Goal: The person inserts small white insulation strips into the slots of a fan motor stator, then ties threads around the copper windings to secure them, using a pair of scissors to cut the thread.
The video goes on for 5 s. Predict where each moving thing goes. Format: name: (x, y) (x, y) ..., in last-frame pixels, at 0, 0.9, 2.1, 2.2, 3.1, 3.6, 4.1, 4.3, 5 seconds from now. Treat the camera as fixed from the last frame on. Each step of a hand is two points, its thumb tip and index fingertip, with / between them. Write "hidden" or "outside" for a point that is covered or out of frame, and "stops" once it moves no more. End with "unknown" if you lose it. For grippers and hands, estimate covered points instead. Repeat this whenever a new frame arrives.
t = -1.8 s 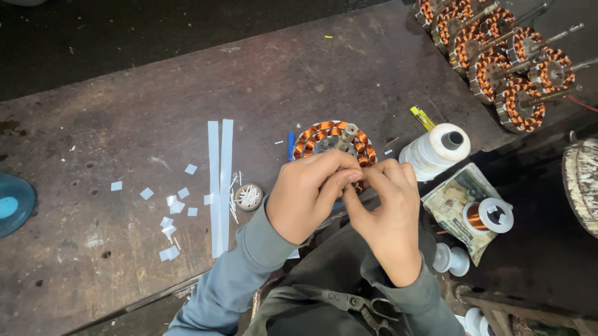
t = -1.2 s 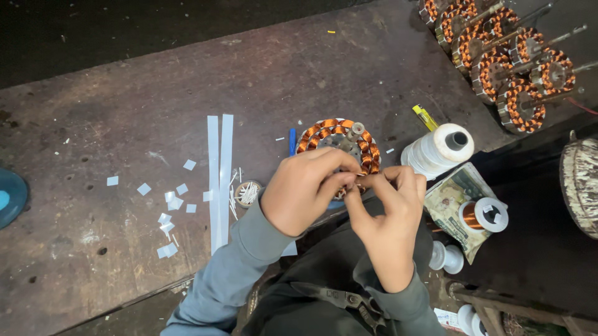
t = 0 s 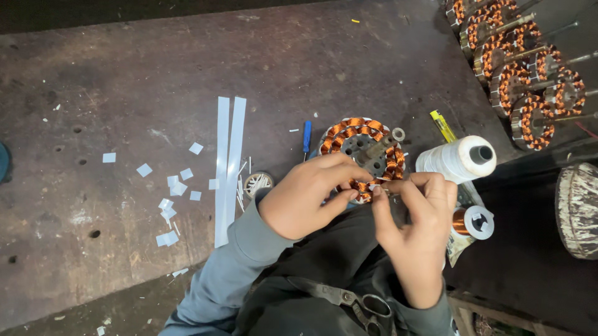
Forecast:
folded white insulation strip: (376, 186) (377, 183) (386, 190) (388, 190) hidden hidden (384, 189) (380, 190) (379, 192)
left hand: (351, 195)/(369, 179) (354, 197)/(367, 181) (380, 175)/(385, 168) (375, 174)/(380, 166) (384, 185)/(387, 180) (383, 186)/(384, 183) (377, 187)/(380, 182) (371, 193)/(374, 186) (371, 196)/(370, 186)
right hand: (377, 194)/(384, 189) (374, 190)/(384, 189) (384, 194)/(395, 193) (387, 194)/(397, 193) (371, 197)/(386, 192) (374, 196)/(390, 193) (371, 197)/(386, 197) stops

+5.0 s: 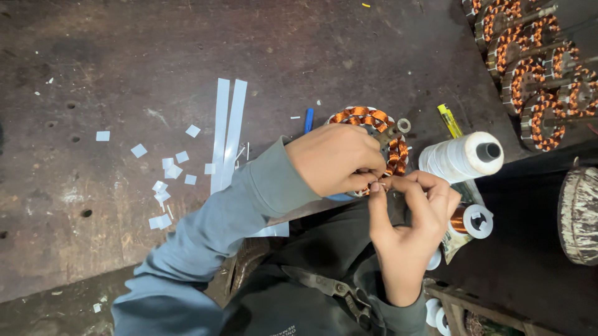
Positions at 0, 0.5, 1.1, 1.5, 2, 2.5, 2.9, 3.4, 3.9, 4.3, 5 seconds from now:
left hand: (371, 186)/(372, 175) (374, 185)/(374, 174) (369, 182)/(368, 177) (369, 184)/(366, 176) (367, 183)/(364, 173) (370, 182)/(365, 170) (364, 179)/(369, 172) (373, 197)/(374, 190) (379, 200)/(378, 190) (377, 194)/(381, 187) (399, 165)/(402, 154)
right hand: (374, 188)/(386, 186) (377, 187)/(388, 185) (414, 228)/(436, 214) (402, 211)/(431, 190) (387, 198)/(419, 181) (381, 194)/(415, 176) (396, 208)/(428, 182) (391, 228)/(414, 206) (392, 229)/(407, 210) (390, 230)/(405, 212) (400, 241)/(409, 225)

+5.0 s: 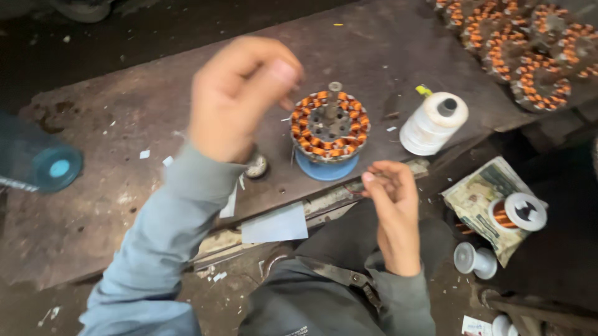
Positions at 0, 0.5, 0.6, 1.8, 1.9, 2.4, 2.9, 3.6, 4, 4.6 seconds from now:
small white insulation square: hidden hidden (202, 180) (313, 219) (316, 217) (326, 216) (348, 205) (382, 188) (395, 173) hidden
left hand: (282, 78)/(287, 73) (211, 186)/(208, 174) (216, 199)/(206, 182) (303, 223)/(308, 213) (306, 220)/(312, 210) (316, 218)/(317, 212) (340, 220)/(348, 197) (361, 207)/(378, 184) (372, 145)/(373, 138) (380, 123)/(370, 118)
right hand: (368, 181)/(376, 167) (355, 209)/(357, 205) (351, 210)/(353, 206) (313, 227)/(316, 209) (316, 223)/(319, 209) (327, 218)/(333, 214) (367, 206)/(356, 207) (391, 194)/(381, 195) (397, 180)/(400, 177) (357, 150)/(361, 141)

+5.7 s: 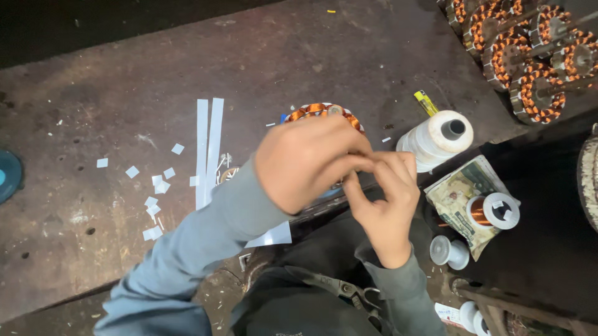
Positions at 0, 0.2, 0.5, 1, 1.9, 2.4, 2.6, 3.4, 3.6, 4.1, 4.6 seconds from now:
left hand: (360, 167)/(361, 155) (332, 161)/(331, 146) (329, 177)/(336, 158) (329, 174)/(333, 161) (337, 166)/(341, 156) (343, 174)/(343, 162) (343, 175)/(343, 164) (321, 173)/(338, 162) (321, 179)/(336, 165) (326, 184)/(338, 167) (326, 182)/(347, 165)
right hand: (351, 174)/(358, 165) (348, 172)/(357, 167) (349, 170)/(356, 166) (349, 166)/(357, 165) (347, 169)/(355, 162) (354, 169)/(360, 164) (351, 172)/(358, 167) (351, 172)/(356, 163) (346, 172)/(351, 164) (350, 172)/(353, 162) (366, 189)/(356, 171)

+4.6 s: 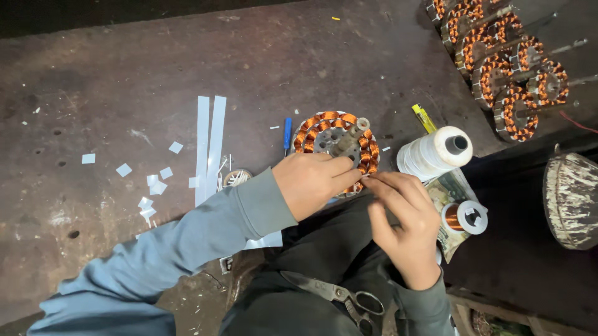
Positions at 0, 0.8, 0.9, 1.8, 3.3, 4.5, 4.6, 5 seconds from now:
left hand: (337, 189)/(359, 173) (355, 185)/(357, 176) (353, 185)/(357, 177) (351, 180)/(357, 172) (344, 177)/(356, 168) (368, 175)/(364, 166) (373, 175)/(367, 165) (356, 176)/(359, 172)
right hand: (378, 199)/(370, 180) (368, 187)/(369, 176) (363, 187)/(369, 175) (364, 184)/(373, 180) (370, 183)/(379, 173) (364, 180)/(374, 171) (363, 182)/(372, 167) (365, 183)/(370, 174)

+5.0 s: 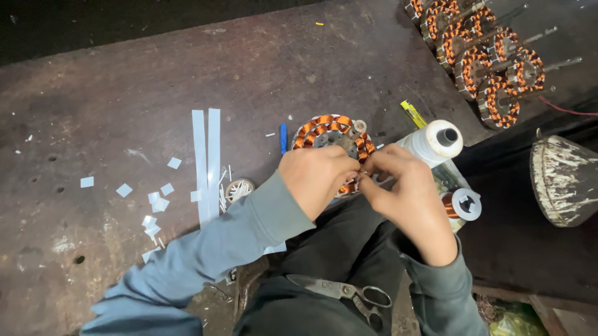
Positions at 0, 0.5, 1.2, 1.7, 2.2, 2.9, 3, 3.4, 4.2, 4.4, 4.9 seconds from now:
small white insulation square: hidden (365, 178) (363, 183) (362, 186) hidden hidden hidden hidden (364, 190) (362, 190) (365, 181)
left hand: (354, 175)/(357, 171) (359, 180)/(352, 175) (358, 185)/(358, 180) (359, 187)/(359, 180) (356, 185)/(357, 180) (361, 193)/(365, 189) (355, 190)/(357, 182) (351, 181)/(352, 168) (366, 184)/(364, 176) (367, 183)/(363, 176) (364, 174)/(360, 171)
right hand: (363, 181)/(368, 172) (371, 186)/(373, 176) (359, 180)/(376, 179) (372, 185)/(378, 180) (369, 181)/(376, 173) (381, 202)/(381, 189) (379, 206)/(378, 193) (383, 209)/(385, 197) (373, 197)/(386, 179) (368, 190)/(382, 174) (365, 185)/(383, 160)

